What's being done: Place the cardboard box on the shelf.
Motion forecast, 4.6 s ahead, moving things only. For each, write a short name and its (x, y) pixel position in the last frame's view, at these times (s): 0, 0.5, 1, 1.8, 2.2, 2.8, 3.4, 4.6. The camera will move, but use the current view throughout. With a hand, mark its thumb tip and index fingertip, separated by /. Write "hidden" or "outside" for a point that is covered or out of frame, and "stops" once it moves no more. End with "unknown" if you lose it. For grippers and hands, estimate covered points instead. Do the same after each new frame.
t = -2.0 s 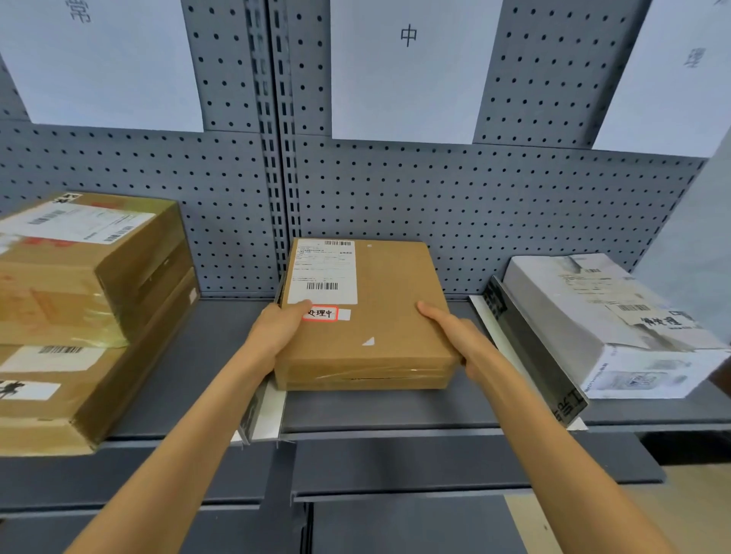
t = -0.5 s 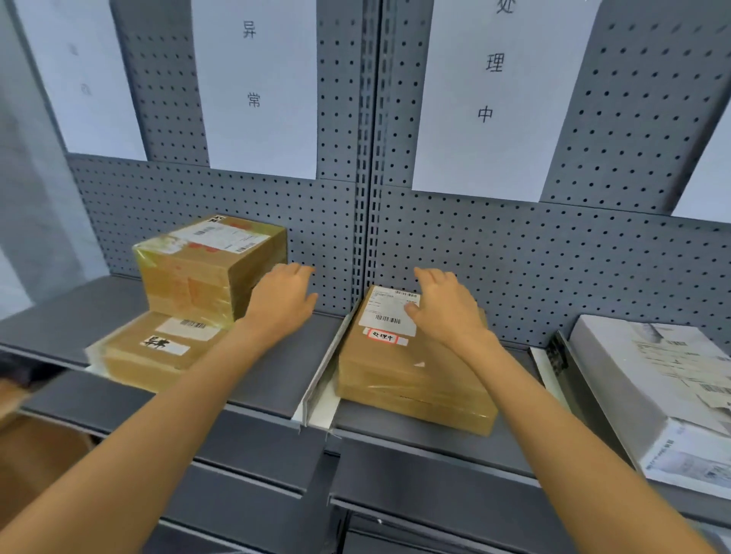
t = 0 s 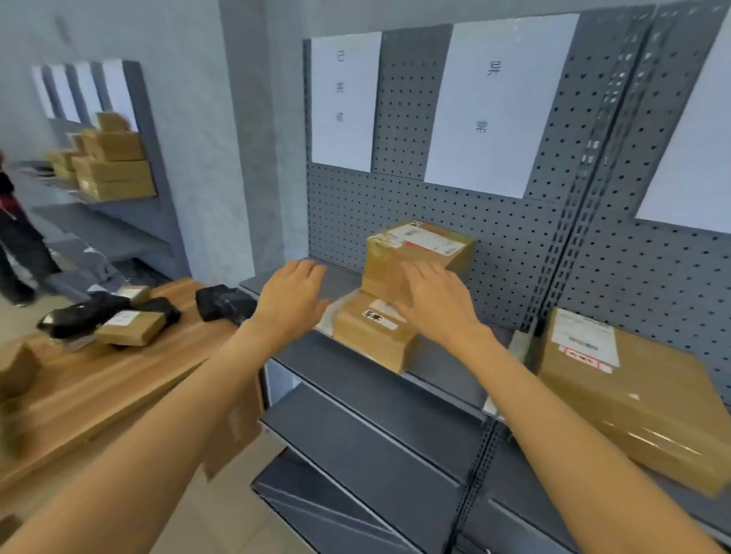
left hand: (325, 297)/(319, 267) (49, 355)/(41, 328) outside outside outside outside outside outside
right hand: (395, 296)/(403, 260) (165, 322)/(164, 282) (30, 327)/(15, 289) outside outside outside outside outside

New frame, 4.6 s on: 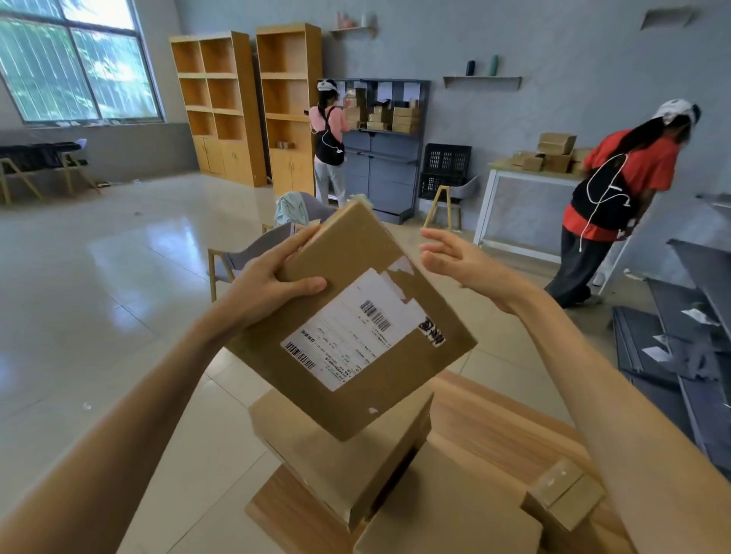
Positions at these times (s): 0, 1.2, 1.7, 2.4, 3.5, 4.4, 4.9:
cardboard box with red warning sticker on its side: (349, 320) (333, 305) (341, 334) (431, 259) hidden hidden hidden
left hand: (329, 277)/(317, 219) (284, 282)/(278, 249) (310, 292)/(318, 252) (370, 265)/(363, 250) unknown
right hand: (414, 255)/(413, 232) (425, 284)/(455, 262) (394, 323)/(407, 270) (485, 275)/(499, 264) unknown

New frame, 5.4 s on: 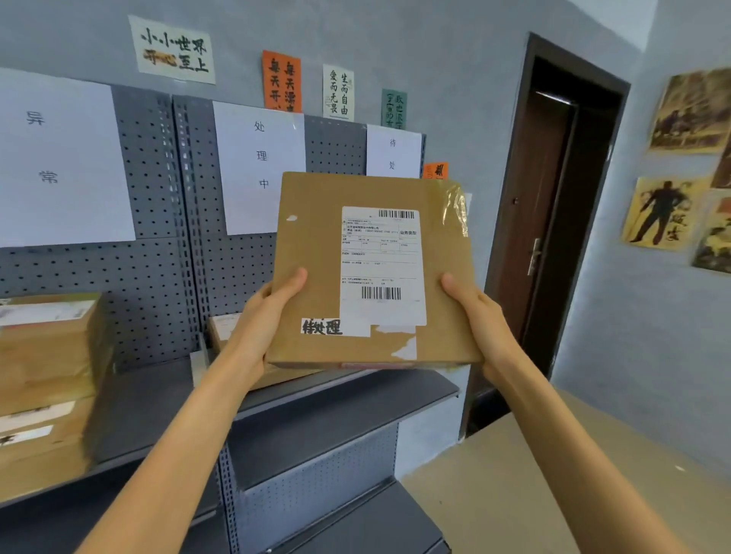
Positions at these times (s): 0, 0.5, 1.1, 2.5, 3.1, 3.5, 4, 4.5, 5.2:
cardboard box with red warning sticker on its side: (372, 271) (455, 244) (455, 258) (413, 276) (410, 278) (410, 278) (410, 278) hidden hidden
left hand: (305, 268)/(307, 275) (408, 242)/(406, 253) (420, 253)/(411, 266) (383, 268)/(377, 283) (405, 282)/(380, 263) (383, 293)/(359, 268) (196, 378)/(151, 345) unknown
right hand: (442, 277)/(438, 283) (490, 240)/(479, 254) (470, 244)/(463, 259) (423, 261)/(425, 275) (440, 272)/(438, 252) (422, 277)/(415, 251) (271, 321)/(261, 272) outside unknown

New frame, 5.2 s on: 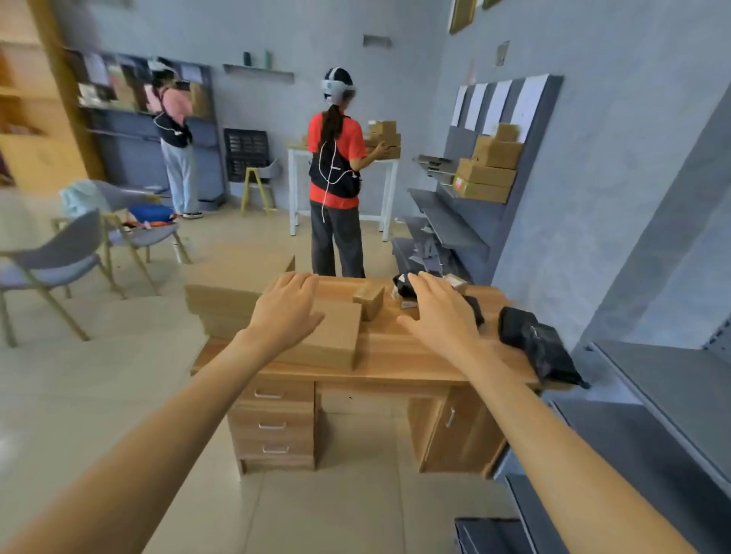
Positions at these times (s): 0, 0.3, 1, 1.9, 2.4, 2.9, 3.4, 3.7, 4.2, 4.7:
cardboard box with red-bordered 待处理 tag: (234, 279) (234, 279) (234, 279) (241, 268) (273, 220) (284, 212) (271, 211) (277, 210) (278, 194) (276, 196)
left hand: (324, 310)/(318, 273) (255, 297)/(241, 258) (193, 288)/(181, 264) (203, 297)/(197, 271) (233, 214)/(230, 200) (257, 200)/(252, 168) (276, 204)/(284, 167) (259, 185)/(252, 143) (246, 188)/(244, 171) (253, 180)/(259, 151)
right hand: (397, 313)/(411, 269) (337, 297)/(341, 254) (263, 284)/(271, 258) (257, 299)/(270, 269) (298, 224)/(306, 215) (329, 192)/(336, 202) (279, 204)/(302, 167) (302, 198)/(327, 173) (318, 192)/(333, 189) (303, 197)/(319, 168)

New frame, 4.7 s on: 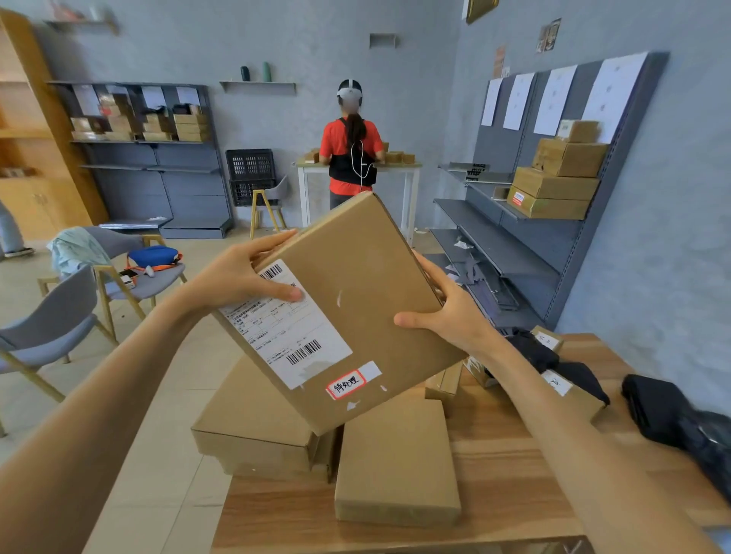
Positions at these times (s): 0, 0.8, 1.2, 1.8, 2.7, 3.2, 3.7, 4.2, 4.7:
cardboard box with red-bordered 待处理 tag: (340, 312) (456, 251) (529, 236) outside hidden hidden hidden hidden hidden
left hand: (300, 295)/(301, 229) (381, 275)/(371, 259) (437, 269)/(430, 247) (717, 358)/(690, 322) unknown
right hand: (393, 315)/(410, 249) (514, 275)/(530, 265) (612, 274)/(639, 262) outside unknown

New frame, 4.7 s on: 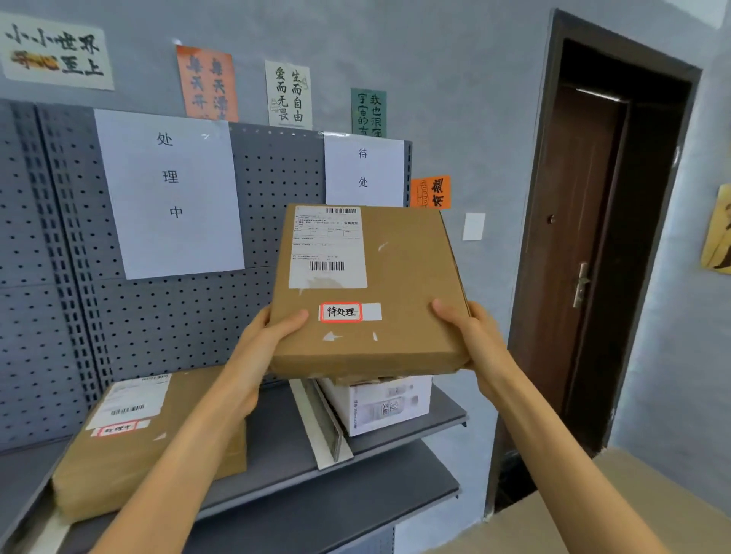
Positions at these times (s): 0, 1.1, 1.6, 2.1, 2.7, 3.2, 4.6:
cardboard box with red-bordered 待处理 tag: (369, 291) (383, 280) (385, 292) (387, 293) (409, 294) (409, 294) hidden
left hand: (307, 310)/(300, 300) (345, 283)/(340, 292) (347, 290)/(344, 302) (344, 291)/(339, 303) (317, 286)/(301, 262) (144, 395)/(117, 343) unknown
right hand: (434, 300)/(443, 300) (417, 274)/(417, 278) (412, 280)/(414, 287) (413, 275)/(416, 280) (388, 273)/(391, 243) (255, 346)/(247, 292) unknown

